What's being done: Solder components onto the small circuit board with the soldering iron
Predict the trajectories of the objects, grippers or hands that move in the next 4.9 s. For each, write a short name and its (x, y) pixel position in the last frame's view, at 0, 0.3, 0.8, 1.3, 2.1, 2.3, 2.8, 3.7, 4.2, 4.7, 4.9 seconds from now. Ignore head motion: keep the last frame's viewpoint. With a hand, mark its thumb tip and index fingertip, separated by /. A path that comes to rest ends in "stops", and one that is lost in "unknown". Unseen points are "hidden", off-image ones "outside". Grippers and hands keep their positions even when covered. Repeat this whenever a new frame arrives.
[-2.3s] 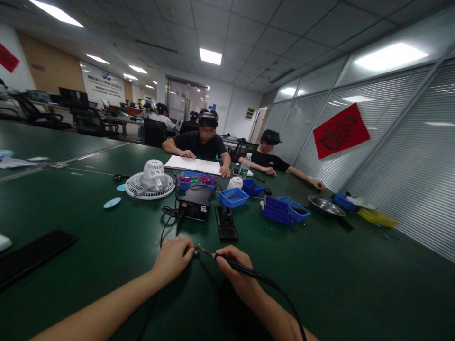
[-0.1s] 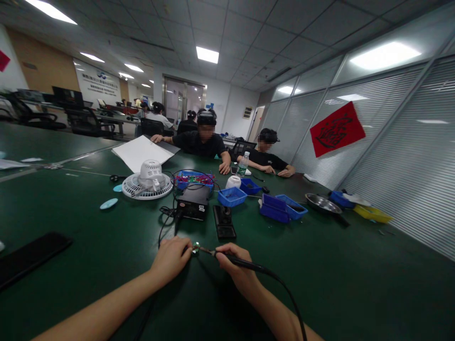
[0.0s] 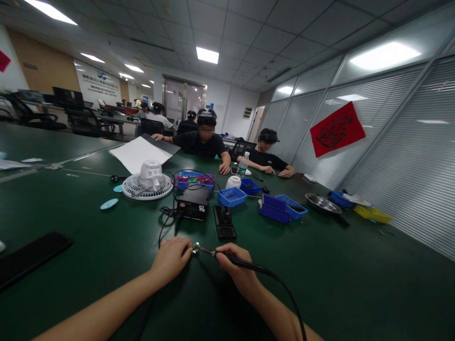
black soldering iron: (230, 259) (230, 259) (230, 260) (233, 265) (230, 267) (230, 267) (230, 269) stops
right hand: (218, 254)/(215, 255) (217, 254)/(215, 255) (216, 257)/(214, 258) (220, 258)/(218, 260) (217, 261)/(215, 263) (218, 261)/(215, 262) (218, 263)/(216, 266) stops

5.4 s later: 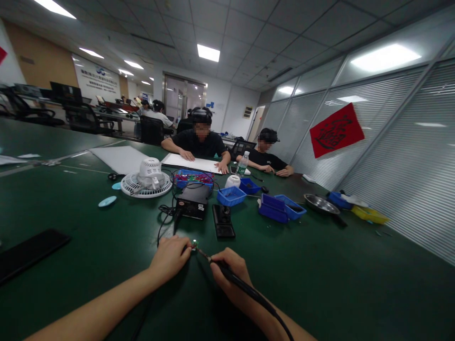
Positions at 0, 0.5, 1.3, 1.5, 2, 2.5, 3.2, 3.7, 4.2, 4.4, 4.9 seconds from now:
black soldering iron: (225, 271) (231, 267) (233, 261) (232, 261) (231, 262) (231, 261) (232, 262) (226, 269) stops
right hand: (214, 265)/(211, 266) (219, 259)/(218, 263) (220, 250)/(220, 259) (219, 252)/(220, 258) (218, 253)/(218, 260) (219, 252)/(219, 261) (220, 252)/(220, 262) (216, 260)/(215, 266) stops

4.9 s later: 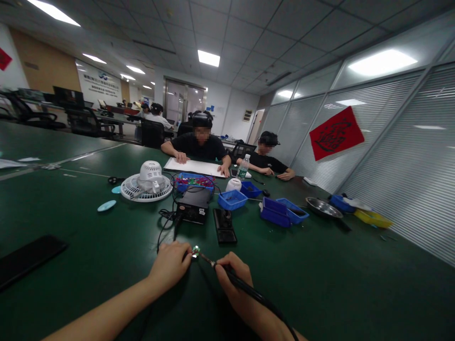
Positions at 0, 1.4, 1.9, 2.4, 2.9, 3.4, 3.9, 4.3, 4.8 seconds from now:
black soldering iron: (230, 276) (234, 265) (234, 262) (232, 266) (233, 268) (234, 267) (234, 266) (236, 263) (236, 275)
right hand: (218, 267)/(218, 273) (221, 257)/(220, 265) (220, 258)/(219, 260) (220, 262)/(219, 263) (220, 261)/(220, 264) (220, 261)/(219, 267) (219, 258)/(219, 264) (222, 257)/(222, 262) (224, 265)/(222, 270)

